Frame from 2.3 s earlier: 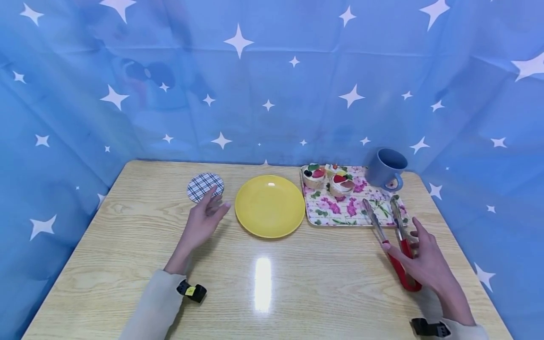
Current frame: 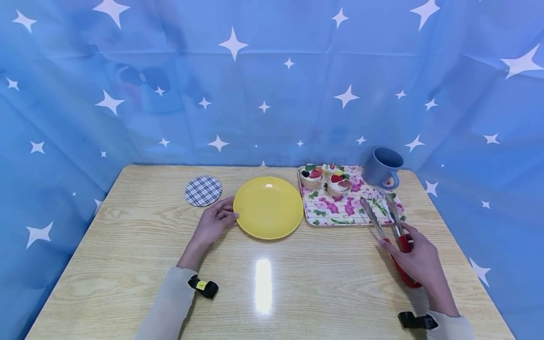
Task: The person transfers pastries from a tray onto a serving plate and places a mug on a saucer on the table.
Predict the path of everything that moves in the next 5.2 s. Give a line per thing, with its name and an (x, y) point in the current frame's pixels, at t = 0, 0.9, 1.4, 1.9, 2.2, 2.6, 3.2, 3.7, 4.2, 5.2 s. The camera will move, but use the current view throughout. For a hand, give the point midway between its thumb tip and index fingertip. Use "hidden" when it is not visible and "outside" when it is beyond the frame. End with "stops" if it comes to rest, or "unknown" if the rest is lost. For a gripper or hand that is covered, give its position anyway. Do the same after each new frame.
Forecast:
metal tongs with red handles: (392, 239) (391, 234) (387, 228) (381, 224) (377, 220) (373, 217) (368, 215) (364, 211) stops
right hand: (399, 232) (394, 225) (388, 220) (382, 216) (378, 213) (374, 210) (371, 210) stops

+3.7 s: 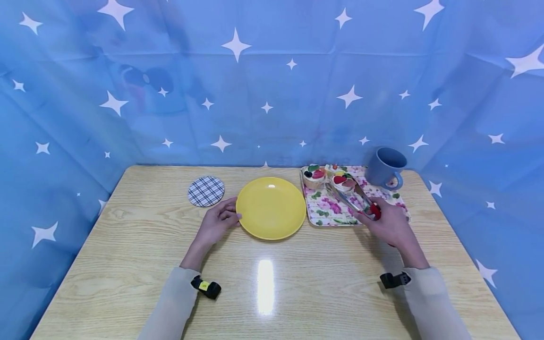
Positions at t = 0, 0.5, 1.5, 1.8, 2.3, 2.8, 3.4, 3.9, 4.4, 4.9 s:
metal tongs with red handles: (367, 212) (366, 210) (368, 210) (369, 210) (371, 208) (370, 207) (367, 206) (364, 206) (361, 207) (356, 208)
round cream cupcake with strawberry: (343, 185) (343, 185) (344, 183) (345, 181) (347, 179) (345, 177) (343, 176) (338, 176) (334, 176) (328, 177)
right hand: (369, 208) (370, 208) (371, 208) (371, 208) (374, 206) (373, 205) (371, 205) (366, 202) (363, 203) (357, 203)

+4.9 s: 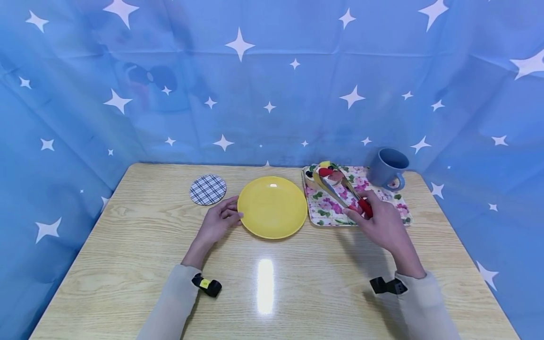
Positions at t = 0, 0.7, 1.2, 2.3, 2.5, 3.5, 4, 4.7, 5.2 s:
metal tongs with red handles: (357, 208) (349, 209) (341, 211) (324, 212) (320, 212) (299, 215) (290, 216) (288, 216) (292, 214)
round cream cupcake with strawberry: (330, 177) (321, 179) (312, 182) (295, 186) (290, 187) (270, 192) (261, 195) stops
right hand: (358, 204) (349, 206) (341, 207) (324, 210) (321, 211) (300, 214) (292, 215) stops

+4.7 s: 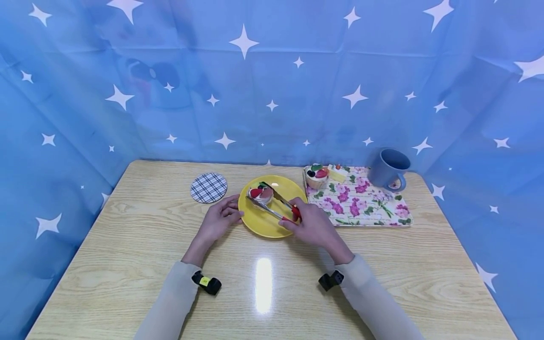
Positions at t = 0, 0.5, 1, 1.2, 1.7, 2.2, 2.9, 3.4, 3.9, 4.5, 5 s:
metal tongs with red handles: (289, 215) (293, 213) (297, 212) (299, 211) (305, 208) (313, 205) (325, 201) (332, 197) (341, 196) (349, 195) (357, 194)
right hand: (291, 215) (294, 214) (297, 212) (299, 212) (304, 207) (311, 199) (326, 196) (334, 192) (343, 191) (351, 190) (359, 190)

